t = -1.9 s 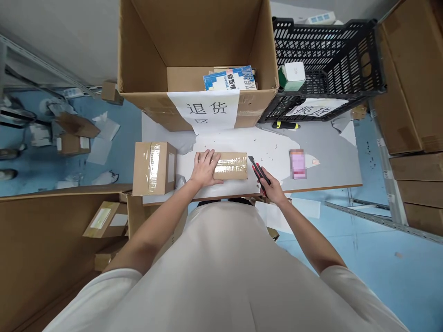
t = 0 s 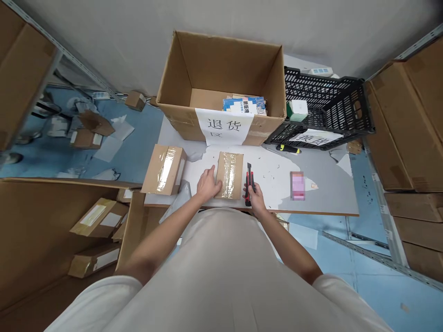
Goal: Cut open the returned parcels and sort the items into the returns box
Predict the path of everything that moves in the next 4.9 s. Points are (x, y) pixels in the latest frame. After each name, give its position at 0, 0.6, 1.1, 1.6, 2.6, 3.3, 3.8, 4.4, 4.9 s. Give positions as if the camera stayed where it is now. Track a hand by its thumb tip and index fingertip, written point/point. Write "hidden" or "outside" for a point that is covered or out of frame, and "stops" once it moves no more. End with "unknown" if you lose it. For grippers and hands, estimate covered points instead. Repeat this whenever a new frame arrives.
red and black utility knife: (249, 183) (257, 179) (259, 181) (257, 180) (268, 191) (258, 182) (246, 186) stops
left hand: (220, 179)/(214, 164) (210, 169)/(206, 166) (217, 180)/(219, 161) (226, 189)/(226, 162) (228, 186)/(224, 161) (219, 188)/(225, 180) (220, 192)/(225, 181) (209, 186)/(210, 165) (206, 181)/(209, 165)
right hand: (248, 186)/(248, 184) (258, 181)/(257, 182) (259, 185)/(261, 179) (258, 190)/(261, 179) (269, 203)/(273, 192) (260, 183)/(265, 173) (230, 163)/(230, 160) (232, 183)/(228, 170) (238, 198)/(229, 193)

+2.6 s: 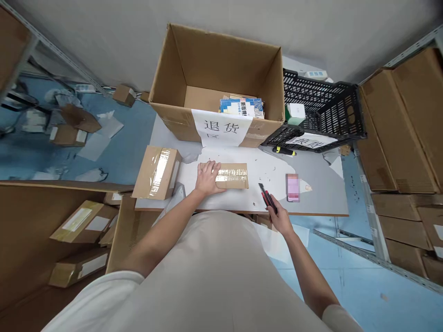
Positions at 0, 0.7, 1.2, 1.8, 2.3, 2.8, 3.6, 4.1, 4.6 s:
red and black utility knife: (268, 198) (259, 188) (251, 201) stops
left hand: (225, 189)/(221, 163) (216, 191)/(222, 183) (216, 195)/(222, 183) (205, 189)/(206, 167) (202, 184)/(206, 167) (223, 183)/(218, 184) (210, 194)/(208, 182) (211, 193)/(209, 183) (212, 195)/(208, 186)
right hand: (267, 206)/(269, 194) (257, 185)/(262, 174) (227, 165)/(227, 162) (229, 185)/(225, 172) (235, 201)/(226, 195) unknown

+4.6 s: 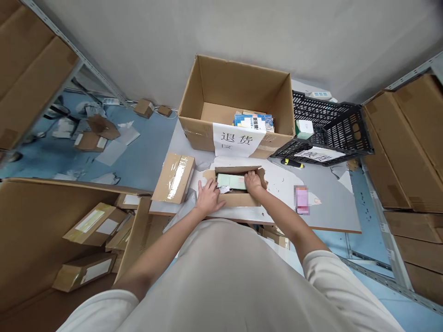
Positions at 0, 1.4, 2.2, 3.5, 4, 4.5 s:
small taped cardboard parcel: (235, 186) (232, 177) (238, 161) stops
green and white product box: (233, 182) (251, 170) (245, 201) (246, 202) (246, 203) (241, 202)
left hand: (224, 203)/(220, 195) (228, 190)/(231, 179) (239, 215)/(234, 189) (233, 207)/(239, 200) (246, 211)/(242, 188) (244, 208)/(240, 190)
right hand: (248, 182)/(246, 177) (254, 181)/(258, 162) (245, 211)/(239, 193) (253, 200)/(247, 198) (247, 202)/(240, 197) (251, 203)/(244, 196)

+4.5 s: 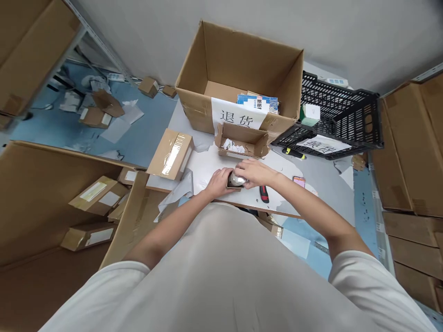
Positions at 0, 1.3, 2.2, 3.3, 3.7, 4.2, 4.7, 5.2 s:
green and white product box: (234, 183) (235, 193) stops
pale green thermos bottle: (237, 178) (226, 167) (234, 167) (235, 155) (229, 159) (238, 165) (259, 169) (250, 178)
left hand: (237, 191)/(235, 172) (222, 192)/(222, 173) (215, 196)/(225, 176) (213, 172)/(226, 172) (202, 172)/(225, 179) (208, 176)/(234, 186) (222, 192)/(216, 169) (232, 193)/(235, 174)
right hand: (244, 185)/(237, 177) (250, 160)/(236, 134) (252, 141)/(246, 130) (248, 136)/(253, 123) (250, 144)/(251, 129) (265, 147)/(263, 138) (279, 163)/(292, 156) (256, 181)/(268, 175)

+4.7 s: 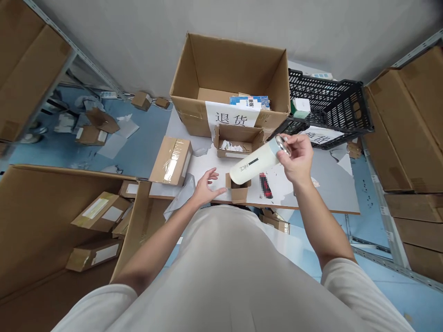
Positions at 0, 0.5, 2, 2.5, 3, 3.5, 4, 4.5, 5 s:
small taped cardboard parcel: (239, 142) (239, 142) (239, 142) (239, 142) (239, 142) (239, 142) (239, 142) (238, 141) (237, 169)
green and white product box: (239, 186) (237, 187) (239, 184) (237, 179) (242, 174) (376, 92) (308, 113) (312, 113) (312, 113)
pale green thermos bottle: (258, 160) (251, 172) hidden hidden hidden hidden hidden hidden hidden
left hand: (226, 189)/(217, 169) (235, 191)/(236, 172) (232, 190)/(235, 174) (237, 191)/(229, 169) (234, 190)/(234, 168) (229, 172)/(224, 163) (218, 167)/(213, 162) (225, 158)/(218, 150) (220, 177)/(214, 167)
right hand: (276, 152)/(288, 145) (257, 175)/(268, 167) (244, 195)/(238, 184) (238, 179)/(234, 172) (244, 180)/(243, 167) (388, 95)/(417, 84) (305, 115)/(309, 115) (275, 153)/(277, 145) (252, 184)/(256, 171)

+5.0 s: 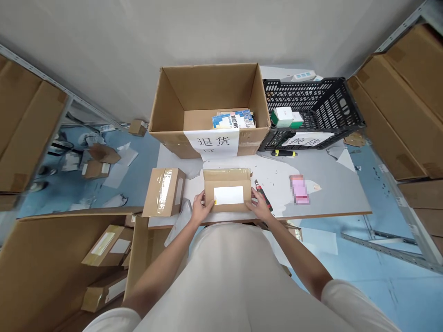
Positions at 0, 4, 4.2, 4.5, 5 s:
cardboard parcel with shiny tape: (164, 193) (214, 192) (228, 200) stops
crumpled silvery white packing scraps: (223, 167) (223, 167) (223, 167) (223, 167) (235, 174)
left hand: (213, 201)/(206, 190) (195, 204)/(191, 189) (210, 208)/(205, 193) (212, 209)/(206, 196) (215, 207)/(213, 193)
right hand: (247, 203)/(250, 188) (234, 205)/(238, 197) (246, 215)/(247, 205) (258, 197)/(254, 195) (239, 180)/(229, 175)

